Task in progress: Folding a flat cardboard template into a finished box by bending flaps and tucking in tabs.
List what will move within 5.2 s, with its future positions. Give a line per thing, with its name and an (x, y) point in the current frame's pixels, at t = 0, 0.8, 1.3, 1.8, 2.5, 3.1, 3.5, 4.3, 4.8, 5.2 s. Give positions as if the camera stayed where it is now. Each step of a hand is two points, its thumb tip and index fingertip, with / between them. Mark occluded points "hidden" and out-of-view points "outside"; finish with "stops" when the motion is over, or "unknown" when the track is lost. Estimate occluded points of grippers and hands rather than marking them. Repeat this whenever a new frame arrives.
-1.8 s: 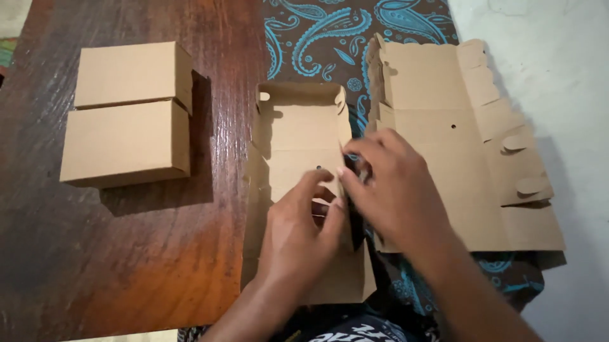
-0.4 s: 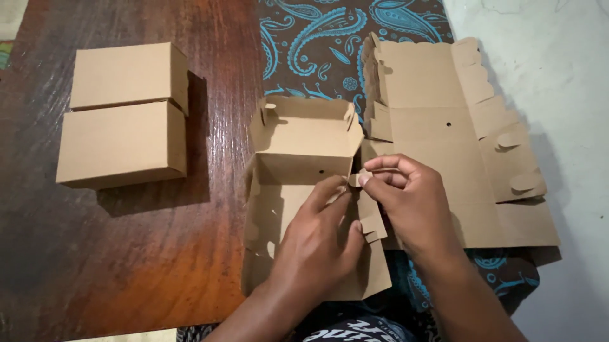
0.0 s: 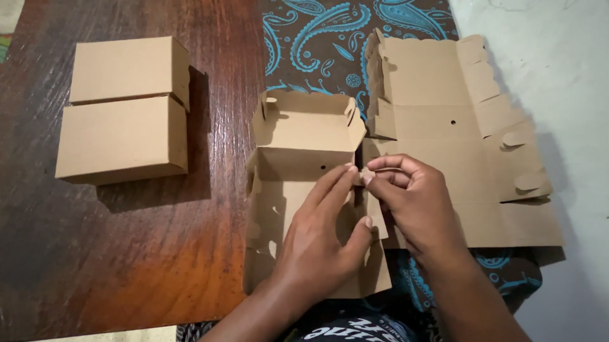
partly folded brown cardboard box: (306, 190) (306, 196) (306, 200) (308, 200) (308, 200) (308, 201) stops
left hand: (364, 220)/(356, 169) (353, 228)/(360, 190) (353, 234)/(365, 194) (356, 235)/(365, 199) (357, 237)/(366, 197) (356, 238)/(365, 197) (354, 242)/(365, 202) (357, 241)/(362, 195) stops

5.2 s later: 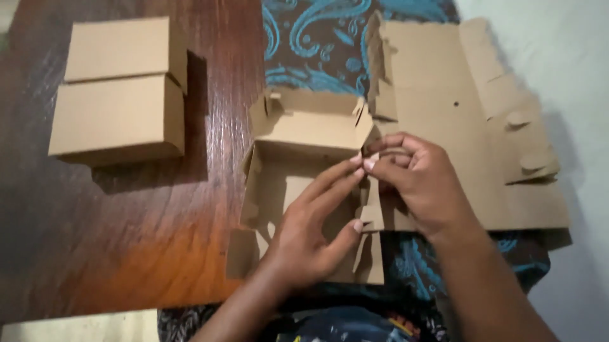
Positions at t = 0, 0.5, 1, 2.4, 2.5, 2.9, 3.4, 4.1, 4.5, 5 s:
left hand: (359, 220)/(364, 169) (356, 219)/(365, 170) (358, 218)/(368, 171) (357, 221)/(366, 175) (355, 223)/(366, 174) (356, 219)/(363, 183) (353, 218)/(358, 178) (356, 221)/(365, 176) (351, 215)/(359, 171) (356, 221)/(363, 167)
right hand: (364, 164)/(370, 152) (364, 167)/(368, 154) (364, 167)/(367, 155) (367, 163)/(367, 151) (366, 164)/(373, 153) (362, 167)/(366, 154) (369, 168)/(373, 156) (367, 177)/(366, 161) (366, 173)/(375, 160) (365, 164)/(362, 161)

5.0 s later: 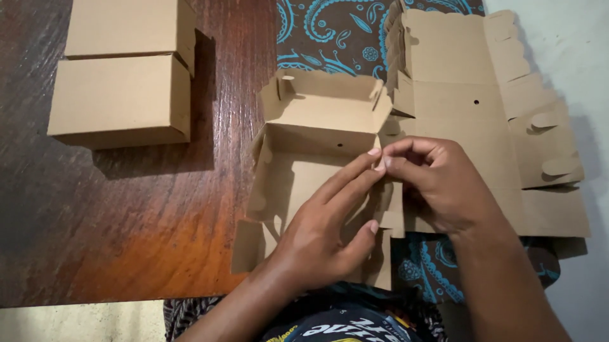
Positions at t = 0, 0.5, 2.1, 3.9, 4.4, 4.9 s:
partly folded brown cardboard box: (322, 174) (320, 174) (322, 178) (322, 180) (322, 181) (317, 195)
left hand: (371, 221)/(383, 165) (374, 226)/(382, 168) (372, 219)/(380, 173) (373, 221)/(380, 171) (372, 222)/(381, 172) (371, 247)/(379, 202)

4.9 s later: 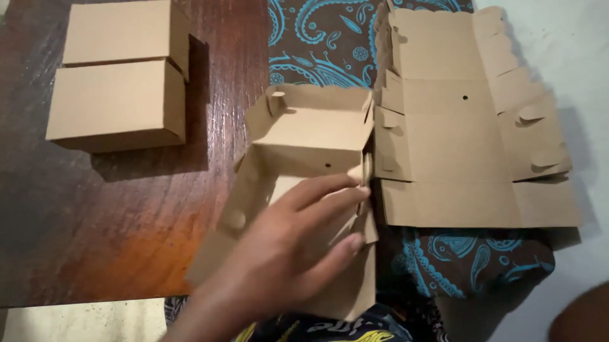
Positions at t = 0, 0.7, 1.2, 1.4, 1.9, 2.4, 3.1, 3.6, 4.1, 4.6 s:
partly folded brown cardboard box: (304, 190) (319, 190) (317, 193) (316, 190) (313, 188) (313, 189) (312, 190) (317, 191) (318, 193) (321, 195)
left hand: (358, 239)/(365, 195) (263, 166)/(264, 141) (255, 166)/(258, 160) (255, 158)/(251, 166) (258, 141)/(243, 157) (257, 139)/(249, 158) (251, 145)/(248, 157) (263, 135)/(260, 170) (246, 185)/(245, 182) (264, 173)/(251, 169)

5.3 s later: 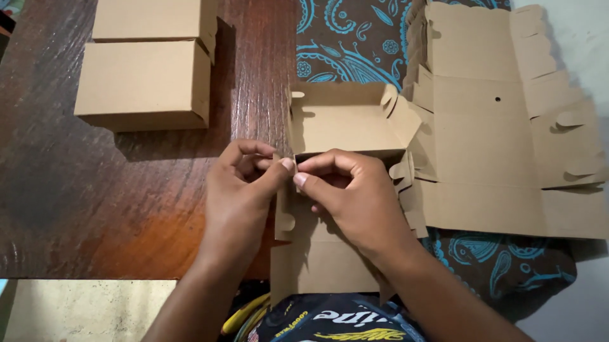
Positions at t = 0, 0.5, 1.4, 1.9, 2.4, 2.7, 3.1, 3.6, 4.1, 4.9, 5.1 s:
partly folded brown cardboard box: (346, 187) (346, 189) (349, 187) (344, 188) (345, 189) (341, 185) (348, 181) (346, 177) (347, 175) stops
left hand: (288, 161)/(276, 159) (293, 167)/(278, 161) (294, 157)/(279, 154) (290, 159)/(286, 162) (296, 167)/(283, 183) (287, 167)/(272, 182) (429, 326)/(418, 271) (397, 273)/(394, 258) (404, 245)/(403, 240) (408, 233)/(403, 230) (405, 234)/(407, 229)
right hand: (296, 175)/(293, 174) (304, 175)/(297, 165) (309, 169)/(305, 153) (296, 172)/(291, 160) (310, 176)/(297, 171) (372, 153)/(363, 143) (411, 208)/(413, 179) (413, 217)/(412, 187) (415, 220)/(416, 191) (420, 220)/(422, 198) (413, 221)/(415, 191)

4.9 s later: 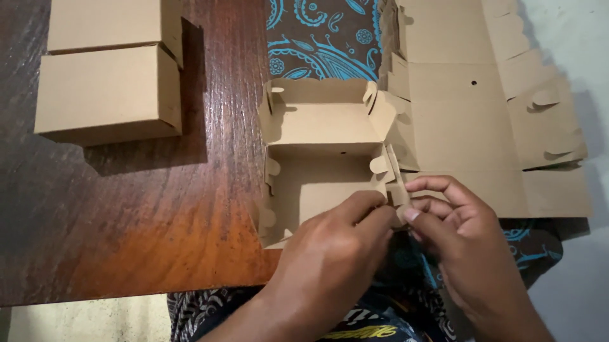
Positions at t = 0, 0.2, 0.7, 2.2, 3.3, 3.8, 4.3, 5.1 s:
partly folded brown cardboard box: (327, 171) (326, 170) (326, 170) (325, 170) (315, 166) (318, 161) stops
left hand: (389, 228)/(384, 226) (386, 229)/(387, 224) (383, 230)/(390, 222) (385, 233)/(392, 218) (244, 209)/(260, 200) (267, 213)/(270, 180) (277, 209)/(267, 170) (280, 209)/(268, 197)
right hand: (403, 213)/(404, 190) (397, 214)/(397, 183) (395, 209)/(400, 191) (395, 218)/(395, 209) (279, 254)/(281, 261) (276, 231)/(280, 210) (282, 223)/(283, 199) (291, 218)/(276, 201)

